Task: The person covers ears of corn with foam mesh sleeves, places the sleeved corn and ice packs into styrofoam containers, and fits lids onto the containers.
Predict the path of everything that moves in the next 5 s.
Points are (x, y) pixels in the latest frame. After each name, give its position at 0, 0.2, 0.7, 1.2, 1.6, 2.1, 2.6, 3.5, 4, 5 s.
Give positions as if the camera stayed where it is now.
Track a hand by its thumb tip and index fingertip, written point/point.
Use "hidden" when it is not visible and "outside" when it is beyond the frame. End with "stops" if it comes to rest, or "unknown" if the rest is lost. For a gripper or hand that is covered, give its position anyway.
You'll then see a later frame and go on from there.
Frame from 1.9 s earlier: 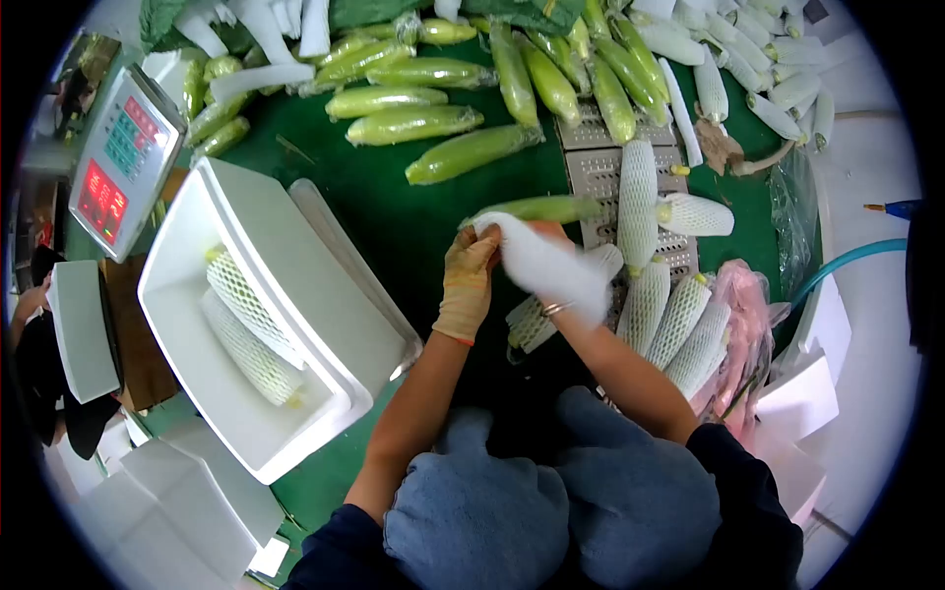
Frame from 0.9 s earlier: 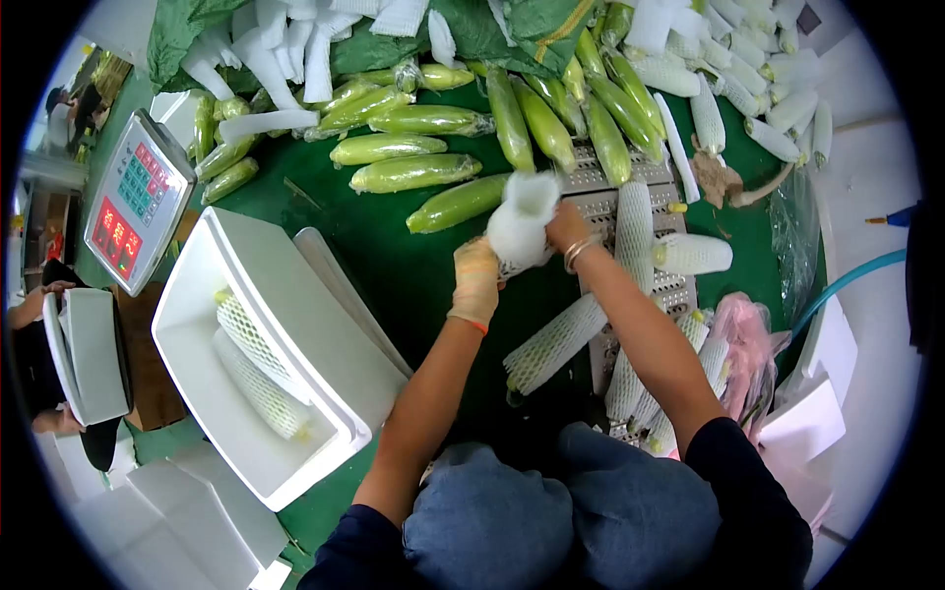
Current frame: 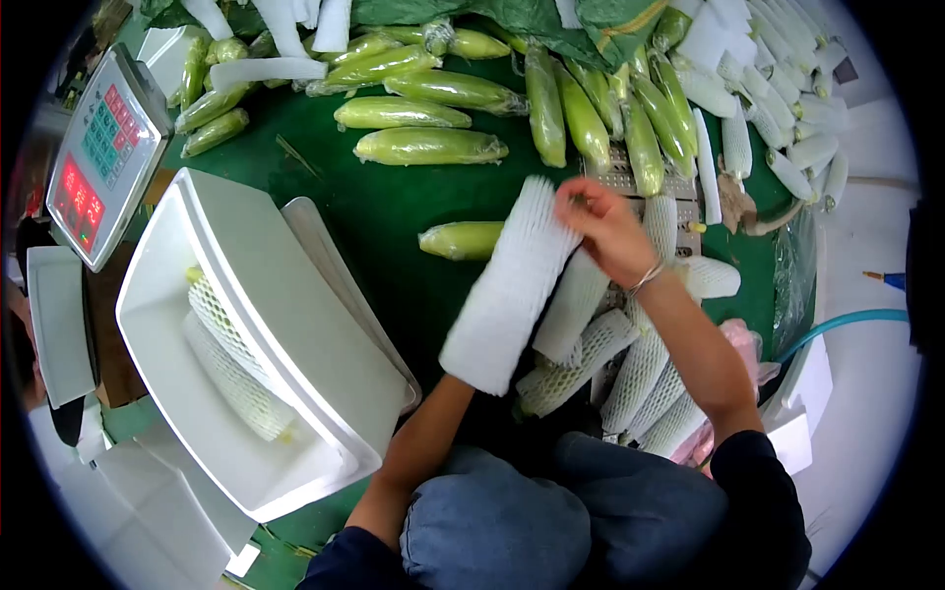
white foam mesh sleeve: (571, 302) (571, 302) (571, 302) (571, 302) (571, 302) (581, 304) (624, 334) (188, 372) (204, 352) (204, 352)
plastic-wrapped ear of corn: (571, 302) (571, 302) (571, 302) (571, 302) (571, 302) (581, 304) (624, 334) (188, 372) (204, 352) (204, 352)
white foam mesh sleeve: (509, 285) (566, 289) (529, 126) (525, 194) (575, 145) (542, 277) (525, 331) (154, 366) (190, 427) (170, 368)
plastic-wrapped ear of corn: (545, 108) (545, 108) (545, 108) (547, 204) (585, 148) (554, 275) (522, 342) (153, 368) (190, 427) (170, 368)
ear of corn in mesh sleeve: (576, 363) (576, 363) (576, 363) (576, 363) (576, 363) (595, 346) (678, 347) (226, 326) stops
plastic-wrapped ear of corn: (475, 240) (475, 240) (475, 240) (475, 240) (475, 240) (475, 240) (475, 240) (475, 240) (475, 240) (538, 291)
left hand: (544, 309)/(541, 279) (543, 260)/(546, 246) (544, 128)/(531, 134) (539, 216)/(526, 206) (580, 151)/(574, 149) (561, 312)/(543, 274) (544, 471)/(537, 380) (181, 362)/(141, 342) (160, 453)/(123, 442) (221, 416)/(187, 395)
right hand: (559, 207)/(559, 196) (540, 239)/(541, 232) (562, 128)/(570, 132) (568, 175)/(566, 192) (587, 201)/(587, 209) (578, 360)/(597, 342) (624, 442)/(635, 365) (531, 331)/(533, 300) (647, 360)/(652, 333) (522, 290)/(550, 257)

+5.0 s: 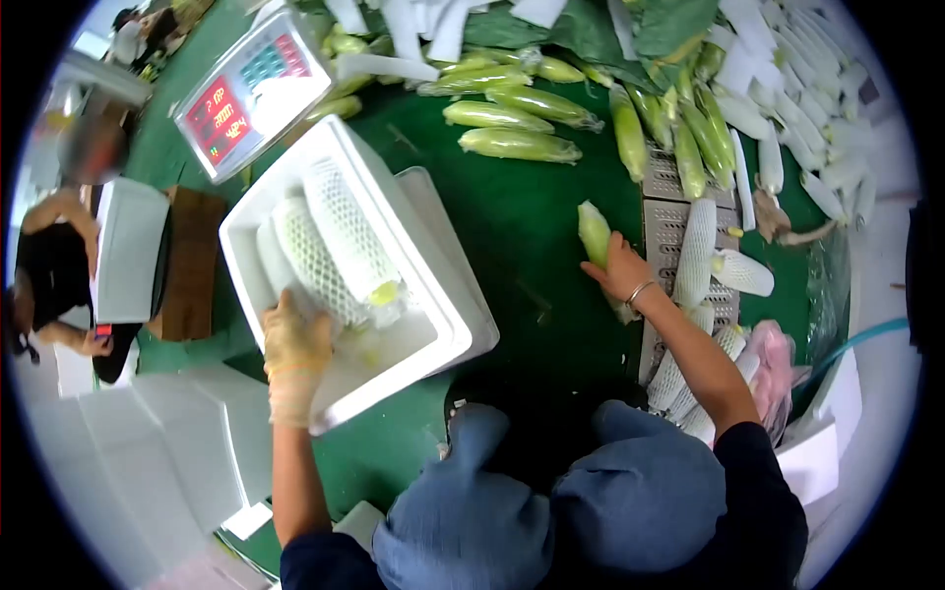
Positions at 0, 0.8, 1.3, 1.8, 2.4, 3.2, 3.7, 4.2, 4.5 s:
white foam mesh sleeve: (281, 268) (288, 289) stops
plastic-wrapped ear of corn: (281, 268) (288, 289) stops
plastic-wrapped ear of corn: (604, 254) (591, 304) (571, 304) hidden hidden hidden (634, 233) stops
ear of corn in mesh sleeve: (743, 273) (743, 273) (766, 286) (640, 297) (336, 362) (346, 378) (346, 378) (346, 378) (359, 369)
white and blue ice pack: hidden hidden hidden hidden hidden (382, 582) outside (303, 326) (358, 316)
left hand: (320, 316)/(288, 297) (324, 358)/(302, 331) (565, 312)/(576, 290) (628, 297)/(635, 273) (367, 552)/(365, 543) (382, 580)/(381, 572) outside (247, 376)/(267, 330) (315, 360)/(296, 328)
right hand: (589, 264)/(612, 238) (714, 318)/(727, 293) (757, 320)/(778, 288) (679, 374)/(675, 278) (353, 347)/(316, 318) (390, 398)/(385, 369) (389, 497)/(390, 476) (417, 314)/(408, 312) (413, 345)/(413, 326)

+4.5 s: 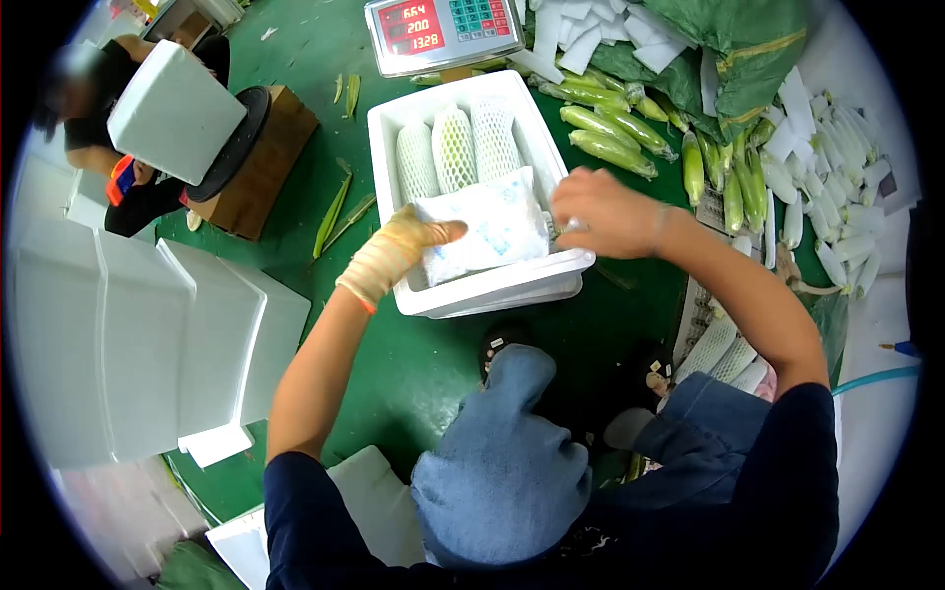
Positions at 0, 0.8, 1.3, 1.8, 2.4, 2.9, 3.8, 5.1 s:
white foam mesh sleeve: (453, 150) (449, 159) (281, 144) (288, 169) hidden hidden hidden hidden
plastic-wrapped ear of corn: (453, 150) (449, 159) (281, 144) (288, 169) hidden hidden hidden hidden
white foam mesh sleeve: (416, 159) (399, 173) (249, 154) (269, 167) hidden hidden hidden hidden
plastic-wrapped ear of corn: (416, 159) (399, 173) (249, 154) (269, 167) hidden hidden hidden hidden
ear of corn in mesh sleeve: (495, 140) (480, 149) (311, 141) (306, 172) hidden hidden hidden hidden
ear of corn in mesh sleeve: (495, 254) (530, 243) (326, 215) hidden hidden hidden hidden hidden
white and blue ice pack: (481, 226) (467, 239) (283, 205) (276, 224) (276, 224) hidden hidden hidden
white styrofoam box: (477, 192) (477, 197) (302, 186) (312, 200) (312, 200) (312, 200) hidden hidden
white styrofoam box: hidden hidden hidden hidden (734, 577) (734, 577) (734, 585) outside
pink plastic bag: (739, 461) (739, 461) (739, 461) (739, 461) (739, 461) (739, 461) (709, 507) (716, 567)
left hand: (460, 234)/(430, 212) (405, 266)/(394, 270) (218, 223)/(209, 208) (359, 327)/(343, 303) (524, 233)/(523, 206) (601, 200)/(608, 188) (659, 238)/(662, 230) (714, 298)/(708, 285)
right hand: (567, 232)/(569, 219) (540, 208)/(535, 196) (339, 189)/(351, 181) (376, 253)/(400, 259) (769, 502)/(768, 500) (723, 341)/(752, 326) outside unknown

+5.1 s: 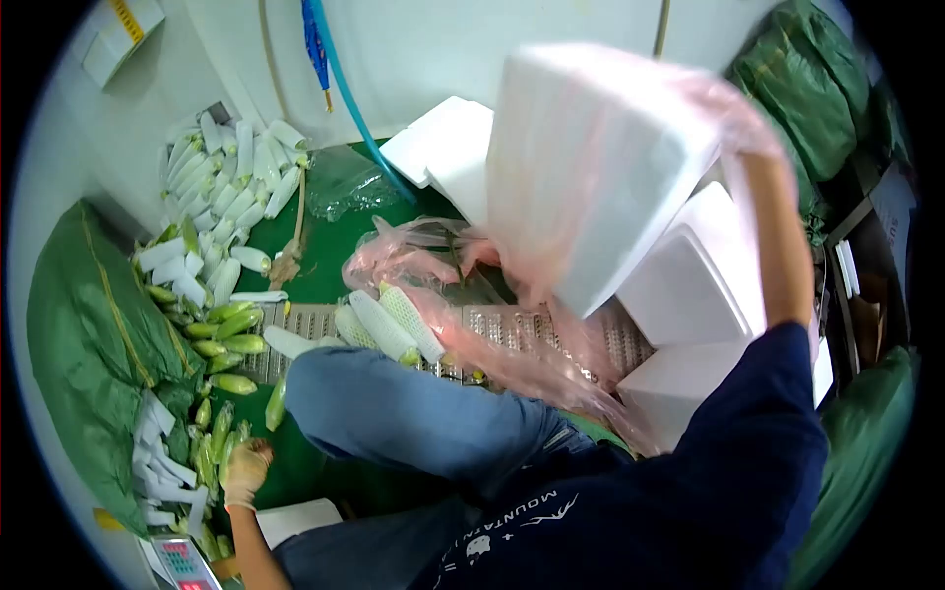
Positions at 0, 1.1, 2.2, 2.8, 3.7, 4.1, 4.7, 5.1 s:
white styrofoam box: (598, 170) (652, 250) hidden (290, 566) (276, 539) stops
pink plastic bag: (532, 280) (519, 199) (449, 242) stops
ear of corn in mesh sleeve: (338, 363) (338, 363) (338, 363) (338, 363) (337, 363) (326, 368) (197, 542) (261, 575)
ear of corn in mesh sleeve: (357, 330) (357, 330) (357, 330) (357, 330) (349, 344) (328, 354) (194, 529) (261, 561)
ear of corn in mesh sleeve: (382, 326) (382, 326) (382, 326) (382, 326) (366, 323) (360, 330) (198, 496) (248, 542)
left hand: (268, 450)/(266, 448) (502, 117)/(497, 119) (200, 541)/(207, 536) (353, 588)/(316, 579) (355, 368)/(344, 378) (335, 354)/(340, 350) (203, 550)/(210, 543) (262, 566)/(231, 556)
right hand: (690, 100)/(670, 95) (756, 196)/(752, 170) outside (303, 536)/(278, 538) (369, 340)/(375, 313) (353, 336)/(351, 331) (200, 508)/(199, 506) (228, 530)/(194, 526)

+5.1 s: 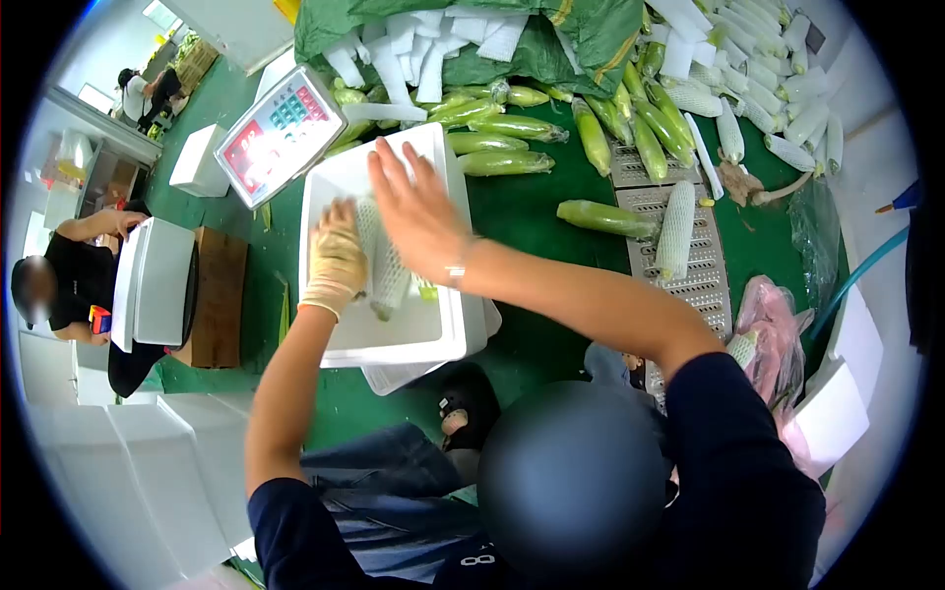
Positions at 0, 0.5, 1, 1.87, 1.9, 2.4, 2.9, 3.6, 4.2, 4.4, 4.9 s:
white styrofoam box: (391, 248) (391, 271) (378, 288) stops
ear of corn in mesh sleeve: (337, 258) (354, 285) hidden hidden hidden hidden hidden hidden hidden hidden hidden
ear of corn in mesh sleeve: (362, 251) (393, 278) hidden hidden hidden hidden hidden hidden hidden hidden hidden
ear of corn in mesh sleeve: (675, 232) (675, 232) (678, 234) (730, 225) stops
large green woven sack: (465, 41) (465, 41) (465, 41) outside outside outside (655, 42) stops
bunch of white foam sleeves: hidden hidden hidden outside outside outside (554, 62) (589, 106) stops
white foam mesh sleeve: hidden hidden hidden hidden hidden hidden hidden (694, 150) (752, 167) (801, 196) (626, 214)
white foam mesh sleeve: hidden hidden hidden hidden hidden hidden hidden hidden (693, 171) (679, 194) (679, 194)
left hand: (352, 246)/(345, 200) (410, 372)/(404, 337) (592, 252)/(573, 231) (434, 1)/outside outside outside (507, 68)/(493, 71) (612, 138)/(577, 121) (690, 160)/(679, 149) (642, 91)/(629, 88) (628, 211)/(624, 212)
right hand: (404, 215)/(381, 154) (731, 408)/(737, 389) (679, 239)/(701, 219) outside outside outside (521, 1)/outside (747, 186)/(750, 168) (714, 141)/(714, 142) (770, 156)/(768, 155) (638, 198)/(635, 211)

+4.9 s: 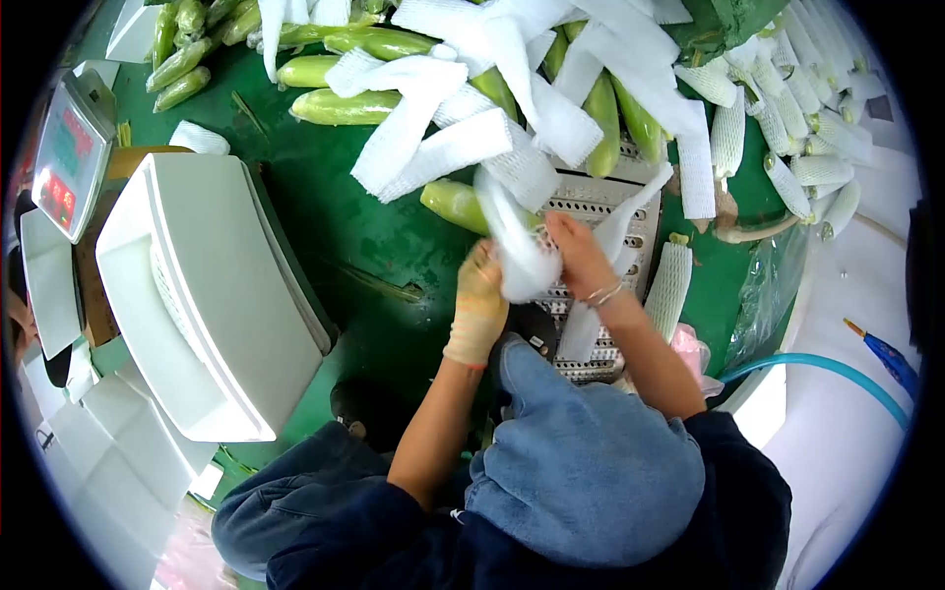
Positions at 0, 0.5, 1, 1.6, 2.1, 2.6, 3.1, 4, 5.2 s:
plastic-wrapped ear of corn: (472, 211) (457, 251) (421, 221) (388, 322) (362, 280) stops
white foam mesh sleeve: (517, 243) (437, 317) (414, 221) (384, 322) (362, 280) stops
white foam mesh sleeve: (402, 130) (402, 130) (402, 130) (402, 130) (352, 207) (441, 166) (398, 93) (390, 126) (362, 214)
plastic-wrapped ear of corn: (351, 106) (351, 106) (351, 106) (351, 106) (351, 106) (351, 106) (351, 106) (381, 114) (362, 214)
white foam mesh sleeve: (450, 150) (450, 150) (450, 150) (484, 255) (456, 240) stops
white foam mesh sleeve: hidden hidden hidden (506, 27) (506, 27) (506, 27) (506, 27) (506, 27) outside
left hand: (517, 250)/(513, 243) (450, 277)/(483, 267) (381, 237)/(368, 220) (416, 335)/(381, 309) (338, 201)/(328, 192) (368, 148)/(370, 139) (324, 108)/(338, 88) (367, 137)/(373, 133) (285, 72)/(298, 58)
right hand: (547, 215)/(537, 228) (465, 278)/(469, 272) (443, 237)/(445, 253) (519, 232)/(512, 222) (335, 162)/(341, 126) (366, 156)/(366, 156) (416, 52)/(404, 59) (418, 114)/(421, 133) (370, 16)/(359, 26)

